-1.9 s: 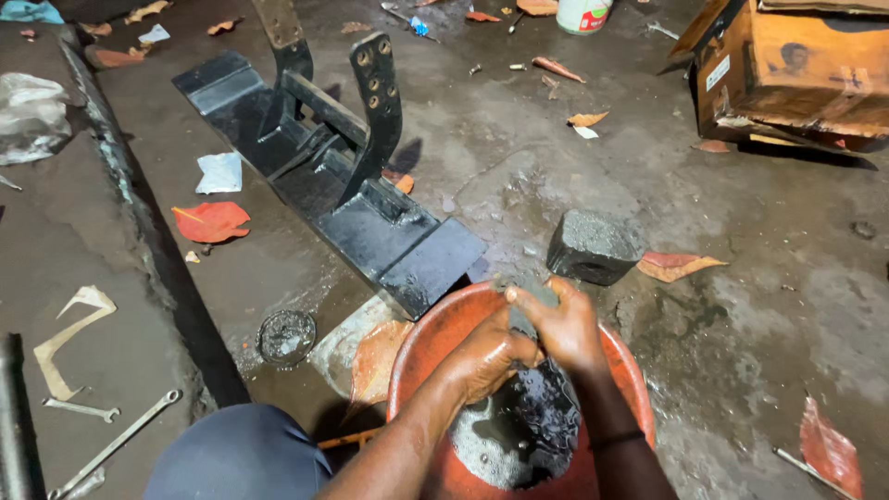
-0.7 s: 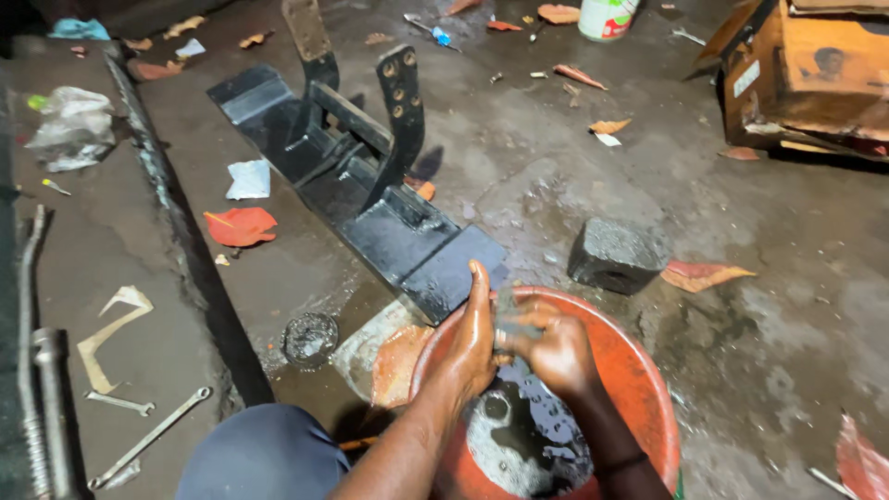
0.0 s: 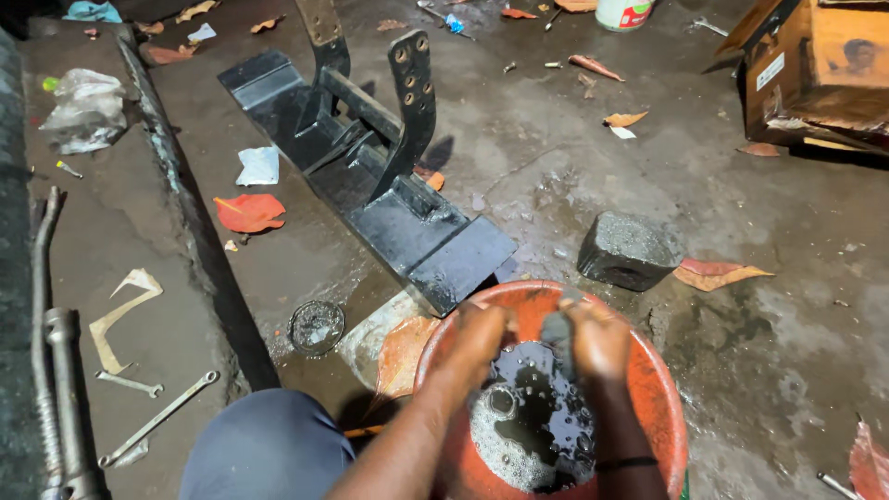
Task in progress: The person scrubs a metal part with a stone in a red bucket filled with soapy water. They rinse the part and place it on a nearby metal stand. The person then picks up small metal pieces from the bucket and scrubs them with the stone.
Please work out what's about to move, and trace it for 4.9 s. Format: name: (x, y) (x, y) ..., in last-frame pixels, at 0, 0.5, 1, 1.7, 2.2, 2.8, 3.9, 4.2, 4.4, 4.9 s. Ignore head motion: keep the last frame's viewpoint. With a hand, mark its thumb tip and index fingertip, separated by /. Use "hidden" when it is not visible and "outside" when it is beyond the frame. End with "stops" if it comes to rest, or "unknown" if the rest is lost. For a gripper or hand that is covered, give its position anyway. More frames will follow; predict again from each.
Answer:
grey scrubbing piece: (558, 328) (553, 326) (490, 300) (503, 342) (510, 355) (522, 311) (510, 364) (510, 360) (520, 347) (544, 314)
slotted metal bearing cage: (500, 401) (500, 401) (500, 401) (540, 343) (527, 332) (506, 314) hidden hidden hidden (500, 296)
left hand: (509, 317)/(513, 316) (448, 282)/(424, 270) (499, 306)/(485, 303) (521, 350)/(516, 323) (503, 315)/(504, 316) (489, 298)/(514, 300) (539, 295)/(525, 300) (525, 287)/(510, 307) (531, 301)/(500, 307) (489, 262)/(501, 299)
right hand: (570, 305)/(562, 306) (549, 330)/(553, 347) (516, 369)/(523, 370) (531, 336)/(523, 336) (525, 336)/(510, 323) (520, 321)/(527, 289) (522, 320)/(517, 325) (519, 313)/(527, 307) (518, 315)/(505, 332) (570, 310)/(572, 286)

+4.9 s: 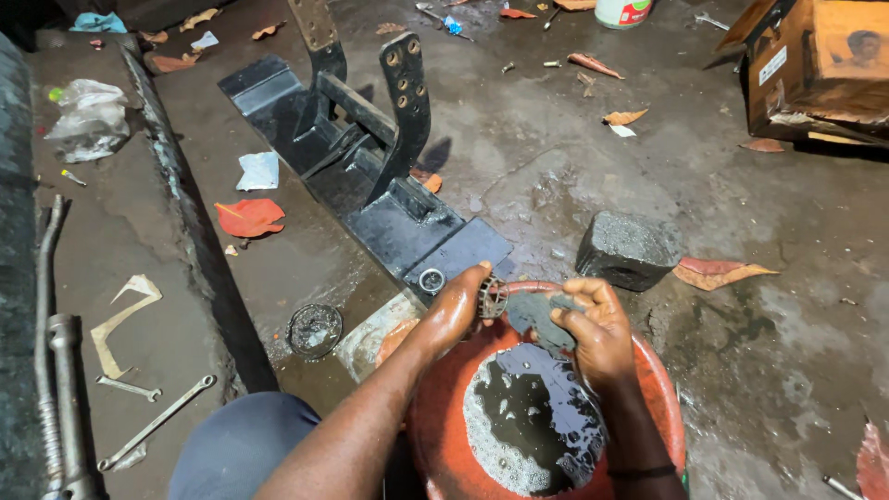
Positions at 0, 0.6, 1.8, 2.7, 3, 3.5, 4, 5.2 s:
grey scrubbing piece: (539, 314) (515, 303) hidden (537, 295) (518, 282) (539, 294) (558, 306) (492, 309)
slotted metal bearing cage: (490, 297) hidden hidden (488, 299) (510, 325) (518, 293) (494, 290) (485, 299)
left hand: (483, 262)/(496, 299) (513, 279)/(496, 303) (513, 277)/(498, 296) (481, 262)/(509, 295) (510, 277)/(530, 305) (541, 305)/(508, 295) (489, 260)/(505, 289) (486, 260)/(486, 281)
right hand: (565, 310)/(567, 286) (511, 336)/(504, 319) (498, 334)/(499, 304) (530, 311)/(561, 259) (527, 309)/(524, 277) (529, 305)/(511, 309) (564, 291)/(575, 277) (509, 329)/(497, 296)

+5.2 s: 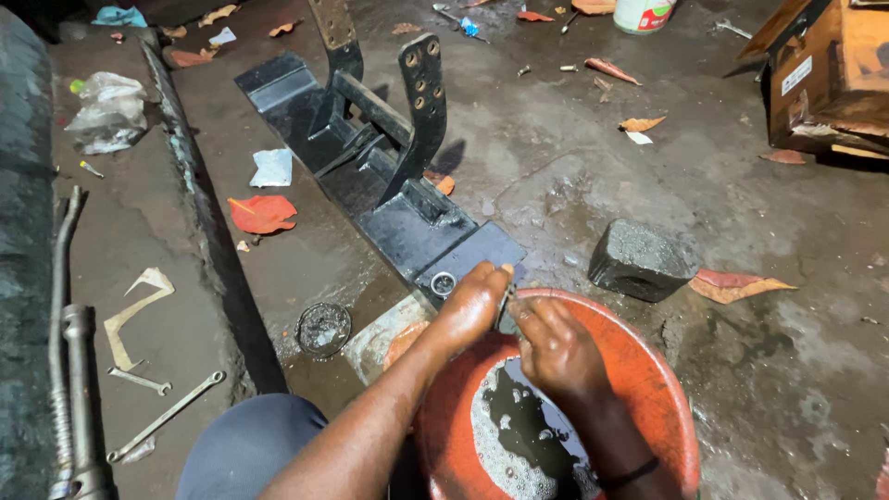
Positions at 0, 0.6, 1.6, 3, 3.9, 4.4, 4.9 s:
grey scrubbing piece: (510, 317) (534, 334) (515, 377) (487, 312) (479, 304) (514, 362) (519, 356)
slotted metal bearing cage: (503, 306) hidden hidden (466, 270) (468, 277) stops
left hand: (505, 267)/(504, 287) (508, 269)/(514, 289) (503, 258)/(490, 280) (452, 263)/(458, 286) (492, 310)/(487, 316) (509, 348)/(500, 337) (514, 339)/(505, 325)
right hand: (526, 337)/(515, 303) (546, 303)/(532, 302) (516, 341)/(509, 356) (487, 268)/(484, 265) (478, 438)/(483, 405) (491, 458)/(504, 438) (468, 461)/(482, 458)

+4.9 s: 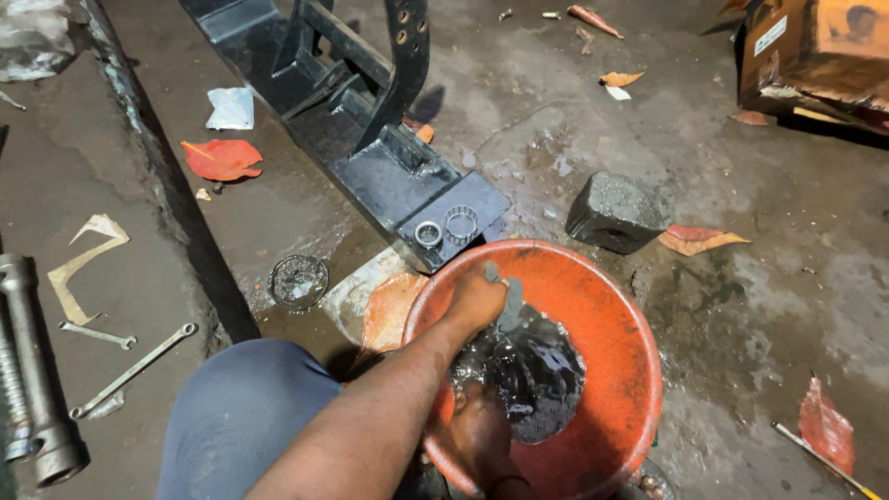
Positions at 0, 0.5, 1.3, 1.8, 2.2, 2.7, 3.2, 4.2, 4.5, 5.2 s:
grey scrubbing piece: (508, 299) (513, 289) (504, 284) (504, 277) (504, 278) (503, 280) (480, 275) (476, 275) (473, 271) (469, 269)
bunch of small steel rollers: hidden hidden hidden hidden hidden hidden hidden (498, 328) (476, 298) (476, 298)
left hand: (505, 282)/(494, 270) (508, 276)/(501, 264) (503, 274)/(505, 277) (501, 266)/(505, 262) (500, 265)/(501, 257) (494, 265)/(499, 263) (480, 274)/(496, 282) (467, 268)/(494, 282) (460, 262)/(484, 267) (459, 257)/(493, 264)
right hand: (456, 398)/(468, 395) (411, 405)/(427, 402) (421, 400)/(432, 399) (418, 413)/(428, 418) (430, 403)/(422, 402) (426, 412)/(440, 420) (442, 400)/(441, 408) (498, 309)/(487, 311) (507, 286)/(486, 270) (457, 392)/(456, 369)

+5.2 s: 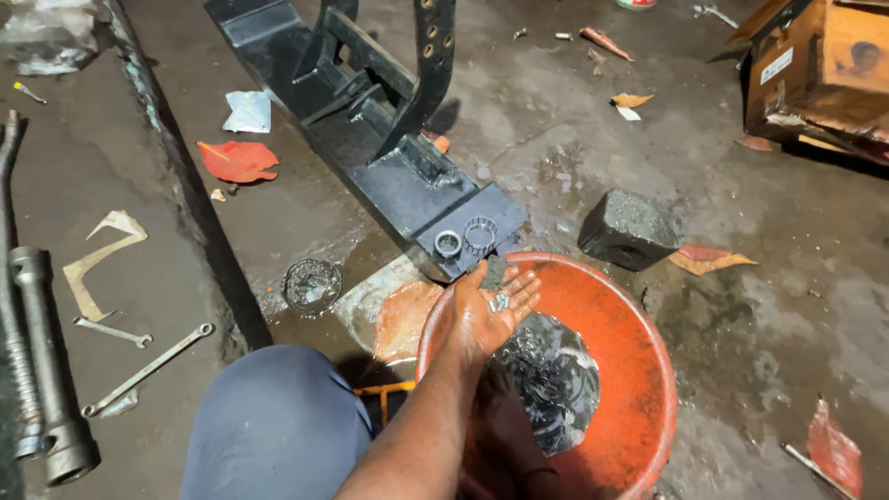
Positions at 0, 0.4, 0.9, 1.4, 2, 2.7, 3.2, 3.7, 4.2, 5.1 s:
grey scrubbing piece: (493, 272) (497, 273) (498, 277) (498, 277) (496, 283) (497, 286) (524, 289) (520, 294) (513, 268) (517, 284)
bunch of small steel rollers: (500, 301) (504, 302) (502, 305) (503, 307) (501, 312) (501, 314) (536, 315) (529, 319) (520, 300) (520, 314)
left hand: (485, 260)/(518, 268) (487, 258)/(518, 271) (486, 264)/(520, 275) (487, 266)/(519, 277) (484, 271)/(516, 283) (487, 275)/(518, 288) (511, 277)/(535, 282) (509, 281)/(536, 290) (504, 262)/(530, 276) (505, 271)/(544, 278)
right hand: (477, 395)/(475, 372) (499, 409)/(507, 392) (472, 400)/(482, 390) (453, 403)/(458, 396) (450, 395)/(445, 397) (559, 350)/(552, 347) (592, 303)/(561, 283) (604, 285)/(577, 268) (727, 269)/(763, 244) (492, 405)/(490, 390)

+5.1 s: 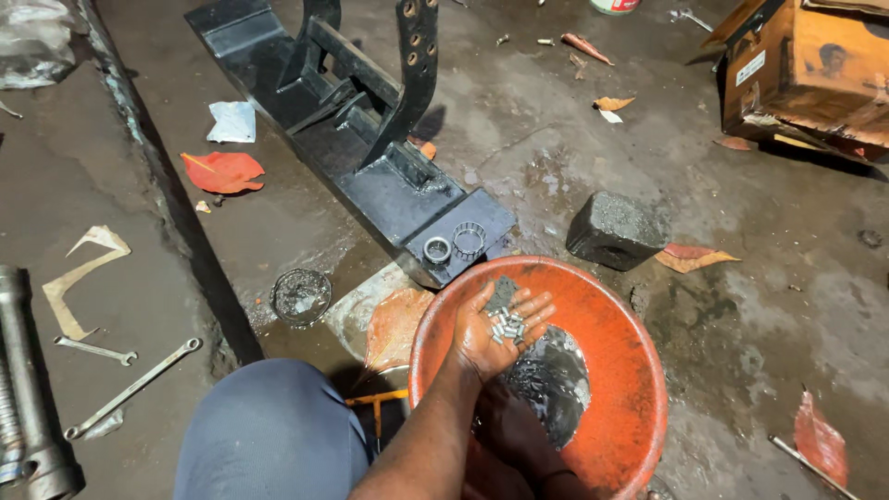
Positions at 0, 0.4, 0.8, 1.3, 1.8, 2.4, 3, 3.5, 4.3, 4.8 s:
grey scrubbing piece: (501, 294) (493, 292) (492, 294) (494, 297) (497, 299) (505, 298) (527, 273) (537, 281) (513, 248) (518, 251)
bunch of small steel rollers: (506, 325) (501, 321) (500, 324) (501, 326) (505, 328) (509, 326) (536, 293) (544, 304) (517, 280) (522, 283)
left hand: (489, 282)/(528, 288) (481, 282)/(521, 283) (481, 286)/(521, 288) (482, 286)/(519, 292) (485, 291)/(522, 294) (492, 285)/(530, 295) (510, 255)/(538, 256) (524, 254)/(569, 267) (497, 237)/(531, 244) (503, 240)/(536, 247)
right hand: (480, 417)/(478, 402) (495, 431)/(497, 426) (504, 426)/(506, 424) (501, 453)/(503, 443) (502, 452)/(514, 450) (548, 384)/(534, 398) (601, 261)/(571, 254) (579, 251)/(568, 264) (494, 415)/(487, 384) (523, 438)/(543, 395)

